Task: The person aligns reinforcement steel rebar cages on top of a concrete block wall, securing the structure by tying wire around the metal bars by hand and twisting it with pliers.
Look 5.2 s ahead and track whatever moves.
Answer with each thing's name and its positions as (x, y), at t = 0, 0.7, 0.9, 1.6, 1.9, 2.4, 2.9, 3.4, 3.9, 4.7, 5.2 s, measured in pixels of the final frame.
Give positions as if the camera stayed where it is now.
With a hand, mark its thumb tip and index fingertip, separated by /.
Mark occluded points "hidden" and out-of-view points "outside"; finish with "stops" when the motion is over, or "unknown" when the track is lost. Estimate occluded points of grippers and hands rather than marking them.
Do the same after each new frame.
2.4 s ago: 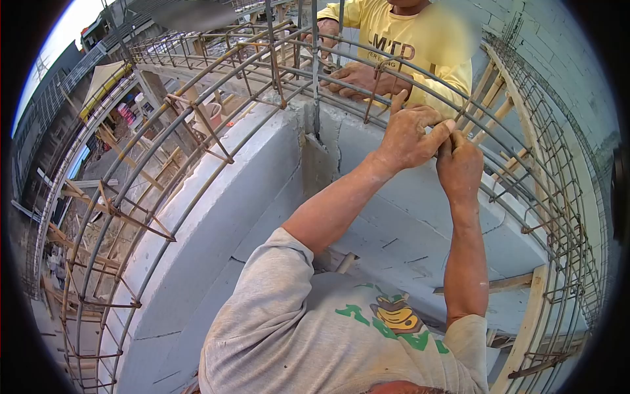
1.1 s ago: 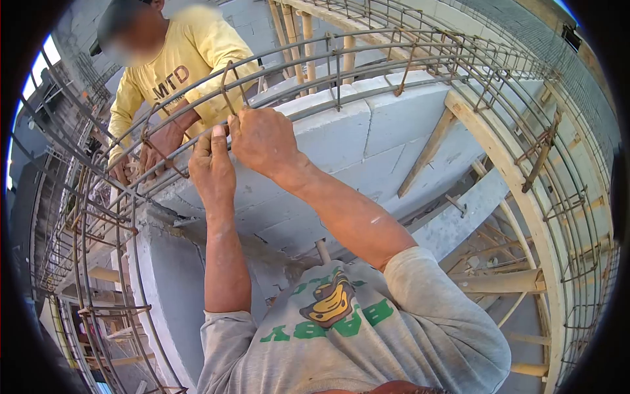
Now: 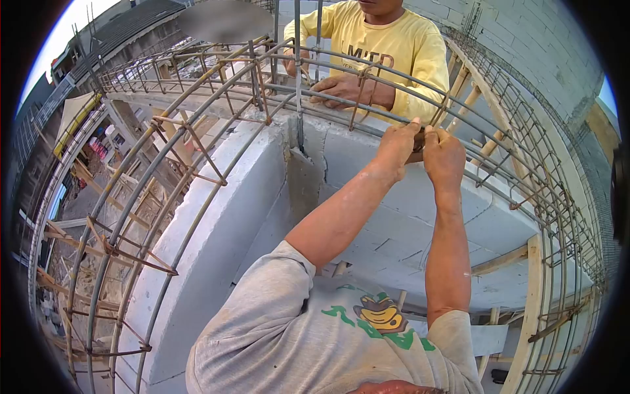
thin tie wire: hidden (440, 165) (433, 157) (445, 158) (433, 217) (462, 197) (458, 178) (465, 186) (467, 186) (457, 161) (454, 156)
left hand: (416, 118)/(426, 130) (426, 121)/(427, 130) (428, 123)/(428, 130) (430, 125)/(426, 128) stops
right hand: (429, 127)/(430, 141) (435, 147)/(440, 157) (430, 150)/(433, 149) (440, 137)/(444, 147) (414, 145)/(418, 155) (447, 127)/(454, 138) (443, 169)/(451, 163) (451, 152)/(453, 159) (446, 155)/(451, 165) (446, 150)/(452, 153) (448, 150)/(454, 154)

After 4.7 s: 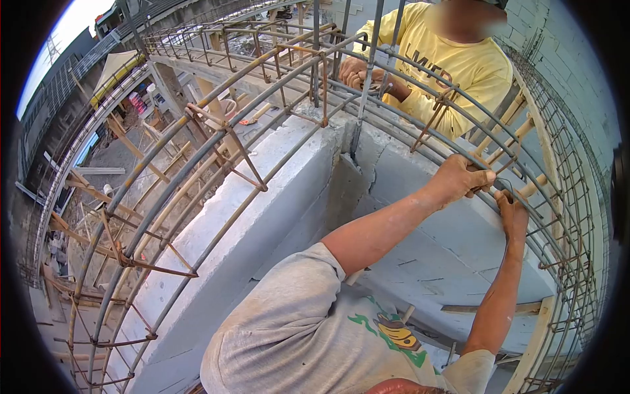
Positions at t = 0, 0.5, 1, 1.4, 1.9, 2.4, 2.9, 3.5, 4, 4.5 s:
thin tie wire: (506, 207) (505, 202) (504, 196) (506, 204) (488, 247) (488, 250) (503, 205) (505, 199) stops

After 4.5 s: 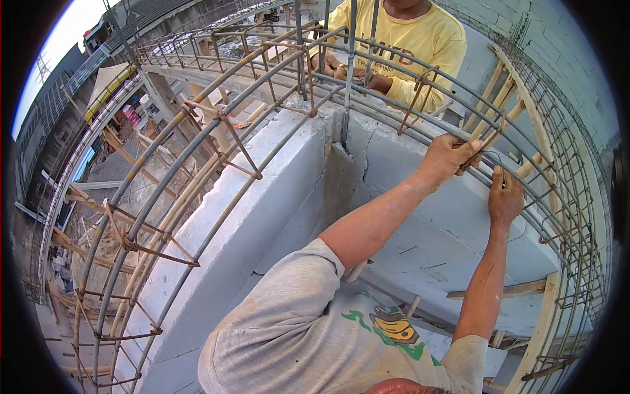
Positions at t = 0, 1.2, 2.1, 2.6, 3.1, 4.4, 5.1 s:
rusty tying pliers: (551, 367) (551, 367) (551, 367) (551, 367) (551, 367) (545, 289) (512, 260)
thin tie wire: (497, 172) hidden (498, 228) stops
left hand: (479, 143)/(475, 155) (481, 144)/(478, 156) (480, 144)/(476, 159) (477, 144)/(473, 153) (455, 133)/(456, 135) (479, 148)/(475, 154) (480, 147)/(470, 145)
right hand: (497, 169)/(502, 171) (419, 215)/(425, 184) (334, 134)/(339, 102) (480, 294)/(494, 253) unknown

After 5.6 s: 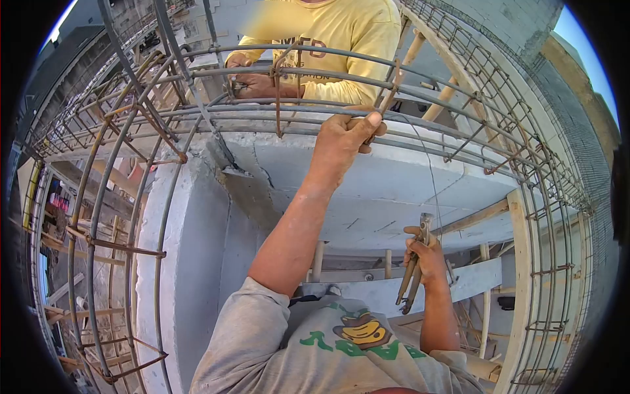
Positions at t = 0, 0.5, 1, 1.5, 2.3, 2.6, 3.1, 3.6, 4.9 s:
rusty tying pliers: (416, 260) (431, 187) (429, 187) (436, 228) (374, 235) (403, 180) (413, 178) (415, 173) (403, 187)
left hand: (381, 115)/(376, 119) (380, 116)/(378, 127) (378, 114)/(379, 127) (377, 113)/(380, 127) (361, 110)/(374, 114) (362, 111)/(373, 114) (361, 110)/(374, 116) (360, 109)/(373, 115) (399, 135)/(408, 156)
right hand: (409, 243)/(407, 229) (416, 178)/(426, 136) (418, 170)/(424, 140) (436, 207)/(444, 185) (358, 254)/(365, 246) (399, 216)/(420, 175) (411, 209)/(439, 170) (410, 201)/(440, 176) (392, 223)/(426, 212)

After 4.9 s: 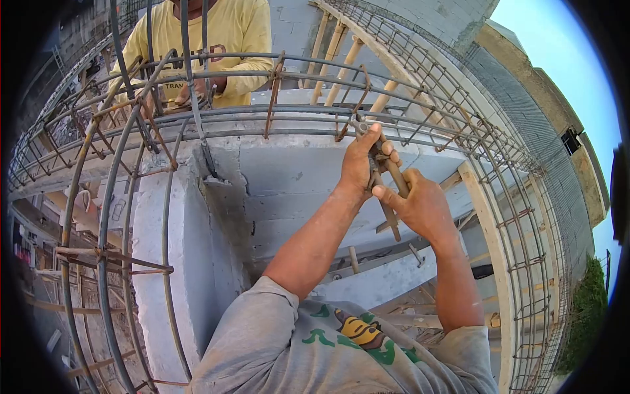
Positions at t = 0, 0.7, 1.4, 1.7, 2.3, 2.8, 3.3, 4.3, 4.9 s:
rusty tying pliers: (381, 165) (381, 175) (389, 169) (390, 168) (385, 170) (391, 165) (375, 177) (377, 181) (358, 178)
left hand: (374, 124)/(382, 140) (373, 117)/(395, 122) (372, 124)/(389, 138) (370, 118)/(387, 137) (368, 123)/(387, 137) (382, 118)/(392, 141) (370, 129)/(388, 143) (376, 127)/(388, 143) (342, 142)/(356, 146)
right hand: (380, 194)/(402, 183) (391, 185)/(374, 201) (392, 198)/(398, 202) (394, 204)/(418, 182) (385, 201)/(390, 209) (394, 202)/(415, 178) (381, 196)/(372, 214) (392, 193)/(368, 203) (387, 202)/(365, 205)

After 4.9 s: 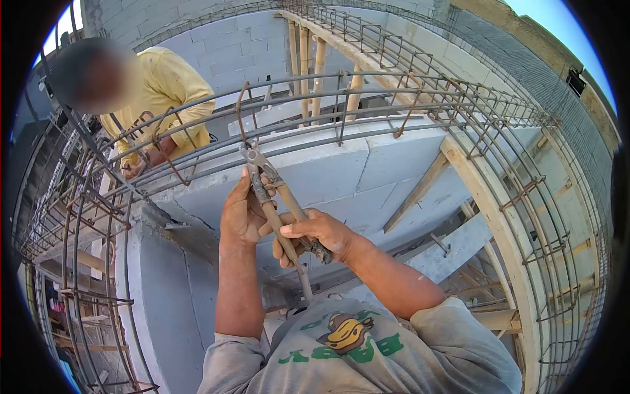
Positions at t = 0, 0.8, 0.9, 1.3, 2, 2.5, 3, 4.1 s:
rusty tying pliers: (278, 201) (508, 183) (560, 201) (564, 209) (530, 217) stops
thin tie wire: hidden (313, 180) (318, 190) (351, 191) (352, 178) (358, 147) (358, 145) (354, 139)
left hand: (240, 172)/(260, 170) (314, 170)/(314, 175) (323, 173)/(320, 176) (353, 183)/(347, 184) (344, 162)/(345, 166) (350, 115)/(336, 105) (354, 108)/(342, 105) (362, 105)/(342, 108)
right hand: (283, 229)/(269, 234) (520, 175)/(503, 157) (576, 193)/(565, 174) (565, 179)/(563, 201) (354, 184)/(349, 179) (359, 143)/(349, 141) (354, 132)/(345, 132) (354, 128)/(345, 129)

